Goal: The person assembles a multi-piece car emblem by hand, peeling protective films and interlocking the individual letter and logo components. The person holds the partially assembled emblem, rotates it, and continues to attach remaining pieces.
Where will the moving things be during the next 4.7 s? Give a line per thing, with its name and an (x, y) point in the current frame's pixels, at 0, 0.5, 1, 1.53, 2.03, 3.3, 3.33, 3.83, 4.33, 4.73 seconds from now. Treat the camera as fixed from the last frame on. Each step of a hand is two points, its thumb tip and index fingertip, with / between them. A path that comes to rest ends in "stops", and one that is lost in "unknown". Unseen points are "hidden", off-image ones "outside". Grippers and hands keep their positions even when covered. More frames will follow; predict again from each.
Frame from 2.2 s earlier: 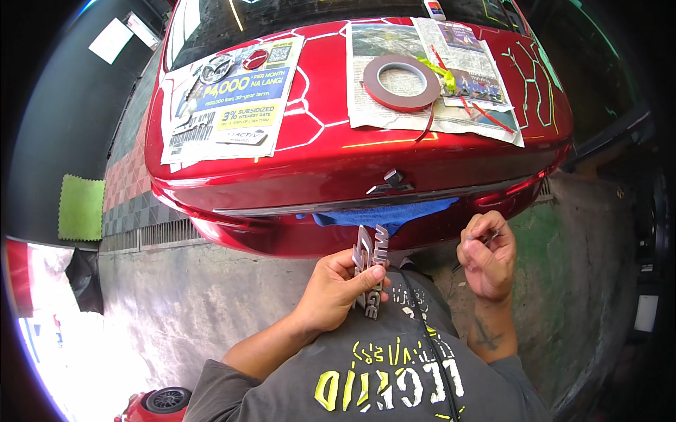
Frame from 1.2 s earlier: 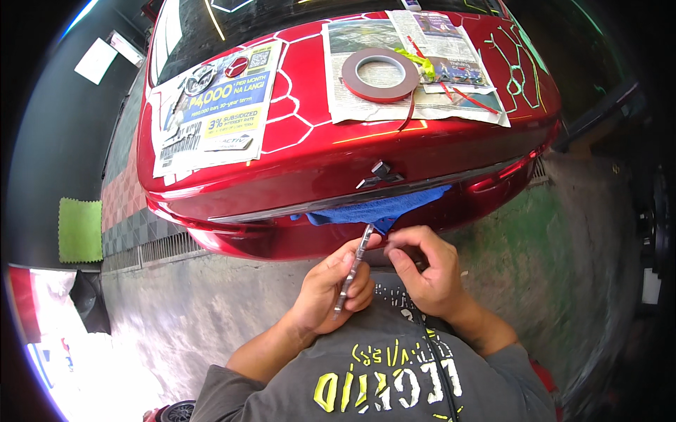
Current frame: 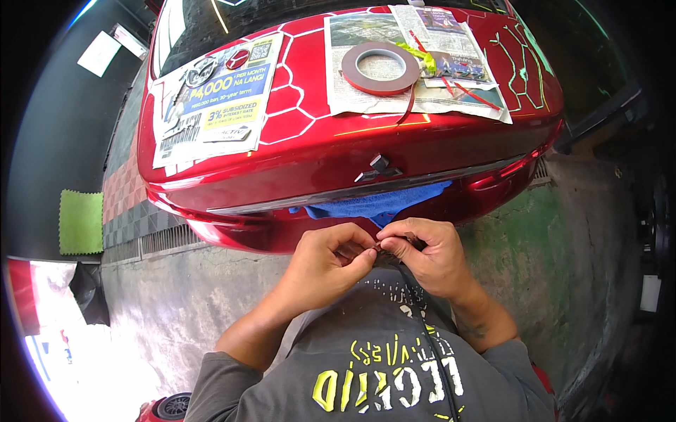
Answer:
chrome Mirage G4 emblem: (378, 260) (379, 263) (365, 241) (369, 236) (363, 233) (370, 243) (370, 242) (341, 233) (319, 221) (325, 229)
small metal cutter blade: (415, 242) (413, 244) (433, 225) (444, 264) hidden (444, 227) (446, 226) (417, 246) (392, 239) (388, 232)
left hand: (375, 254)/(371, 250) (376, 262)/(370, 255) (339, 239)/(340, 229) (336, 260)/(336, 248) (378, 256)/(382, 249) (355, 244)/(355, 242) (354, 240)/(355, 237) (343, 235)/(352, 232) (323, 225)/(333, 225) (327, 237)/(339, 236)
right hand: (386, 243)/(384, 234) (384, 244)/(384, 235) (404, 230)/(402, 223) (419, 238)/(416, 233) (415, 243)/(405, 245) (405, 228)/(406, 222) (406, 227)/(407, 222) (379, 249)/(386, 248) (377, 242)/(374, 237) (379, 233)/(376, 213)

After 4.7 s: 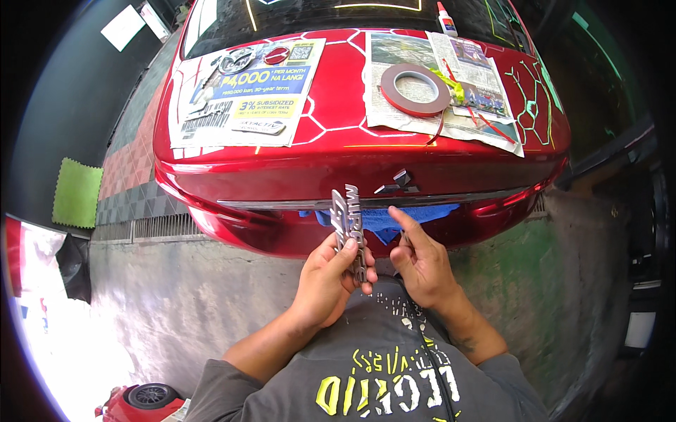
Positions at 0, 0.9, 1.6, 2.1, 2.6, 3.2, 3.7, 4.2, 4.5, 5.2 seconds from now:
chrome Mirage G4 emblem: (349, 232) (368, 245) (379, 250) (383, 249) (386, 250) (389, 253) (384, 251) (371, 245) (369, 239) (377, 247)
small metal cutter blade: (407, 243) (387, 262) (399, 267) (406, 268) (409, 268) hidden hidden (393, 255) (405, 246) (403, 248)
left hand: (350, 240)/(361, 241) (357, 244)/(368, 254) (369, 254)/(380, 259) (374, 257)/(383, 259) (380, 260)/(384, 262) (387, 264)/(385, 269) (384, 264)/(383, 268) (368, 248)/(373, 252) (358, 242)/(367, 249) (365, 250)/(383, 249)
right hand: (399, 242)/(396, 223) (383, 264)/(388, 255) (390, 270)/(395, 259) (396, 270)/(398, 259) (401, 271)/(398, 261) (405, 269)/(401, 264) (394, 266)/(394, 258) (396, 254)/(394, 251) (404, 244)/(401, 241) (397, 245)/(396, 244)

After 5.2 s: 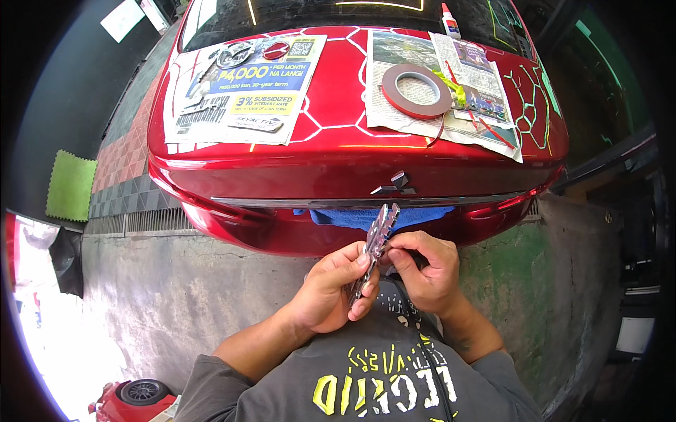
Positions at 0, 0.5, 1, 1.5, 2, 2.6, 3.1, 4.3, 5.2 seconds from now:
left hand: (362, 253)/(379, 253) (367, 253)/(381, 256) (366, 250)/(378, 253) (369, 245)/(380, 250) (372, 246)/(379, 252) (376, 253)/(378, 259) (362, 245)/(369, 254) (376, 251)/(388, 258) (377, 254)/(387, 260)
right hand: (393, 249)/(392, 247) (392, 252)/(395, 251) (388, 252)/(395, 248) (394, 248)/(398, 244) (385, 251)/(394, 245) (396, 257)/(394, 251) (407, 254)/(411, 234) (395, 251)/(401, 246) (391, 255)/(402, 250)

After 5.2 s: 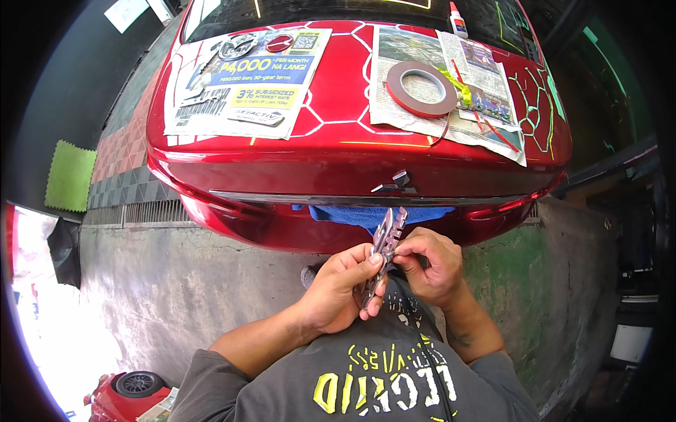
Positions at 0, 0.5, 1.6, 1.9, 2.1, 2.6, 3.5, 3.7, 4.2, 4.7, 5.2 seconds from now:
chrome Mirage G4 emblem: (381, 254) (379, 251) (388, 257) (386, 256) (391, 259) (388, 258) (392, 265) (389, 267) (397, 267) (394, 269) (381, 259)
left hand: (376, 253)/(386, 260) (374, 250)/(381, 261) (393, 265)/(401, 258) (390, 264)/(397, 256) (393, 266)/(401, 258) (392, 268)/(399, 258) (396, 273)/(404, 267) (394, 276)/(401, 273) (400, 279)/(406, 276) (396, 285)/(401, 273) (384, 270)/(389, 262)
right hand: (391, 255)/(401, 250) (396, 252)/(405, 245) (392, 258)/(407, 252) (394, 256)/(405, 251) (397, 257)/(410, 255) (401, 258)/(414, 255) (398, 262)/(413, 259) (400, 270)/(408, 266) (402, 270)/(410, 265) (405, 282)/(408, 276) (422, 245)/(423, 255)

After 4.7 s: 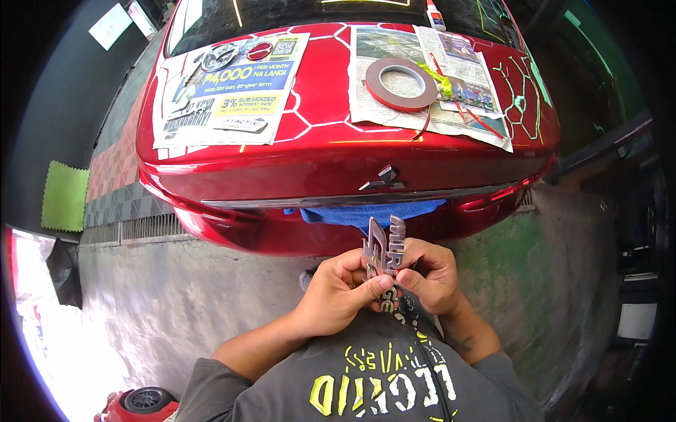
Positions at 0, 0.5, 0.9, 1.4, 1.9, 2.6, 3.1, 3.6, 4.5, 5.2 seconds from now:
chrome Mirage G4 emblem: (384, 264) (371, 255) (365, 250) (366, 243) (366, 245) (361, 244) (364, 238) (362, 239) (342, 236) (353, 236)
small metal cutter blade: hidden hidden (425, 270) (419, 271) (414, 272) (419, 263) (424, 255) (426, 266) (430, 249) (405, 269)
left hand: (387, 279)/(392, 268) (375, 266)/(380, 258) (375, 263)/(373, 254) (381, 264)/(375, 252) (377, 260)/(377, 252) (361, 242)/(363, 240) (360, 246)/(364, 234) (369, 246)/(375, 242) (374, 261)/(368, 253) (380, 266)/(370, 258)
right hand: (397, 276)/(399, 270) (411, 238)/(413, 248) (441, 234)/(444, 234) (407, 266)/(407, 256) (386, 276)/(394, 276) (391, 271)/(390, 261) (402, 258)/(398, 261) (398, 272)/(398, 269) (423, 246)/(413, 229) (385, 276)/(383, 281)

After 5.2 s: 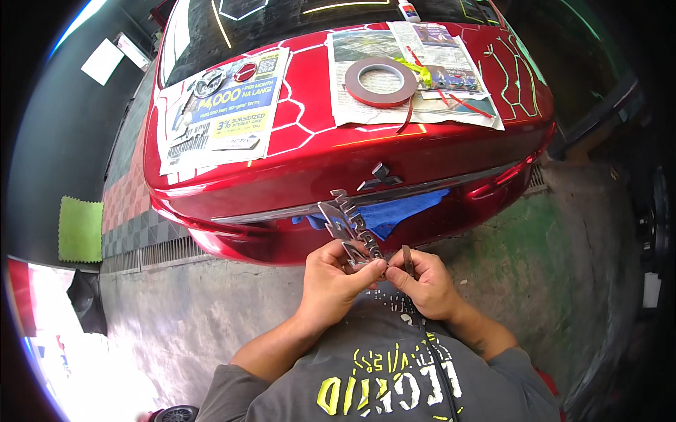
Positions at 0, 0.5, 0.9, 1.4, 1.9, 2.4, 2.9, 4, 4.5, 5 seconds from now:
chrome Mirage G4 emblem: (353, 234) (348, 224) (359, 211) (368, 213) (373, 219) (379, 225) (375, 227) (367, 240) stops
small metal cutter blade: (408, 262) (403, 266) (395, 251) (391, 248) (398, 251) (403, 254) (405, 254) (390, 254) hidden hidden
left hand: (381, 261)/(372, 254) (360, 245)/(364, 243) (357, 242)/(366, 241) (361, 248)/(370, 244) (373, 254)/(378, 249) (374, 260)/(382, 252) (375, 262)/(380, 254) stops
right hand: (388, 270)/(388, 276) (386, 267)/(385, 268) (388, 252)/(383, 240) (383, 251)/(388, 237) (386, 252)/(389, 242) (390, 255)/(388, 246) (389, 254)/(387, 247) (392, 256)/(394, 248) (395, 255)/(394, 247) (389, 255)/(389, 247)

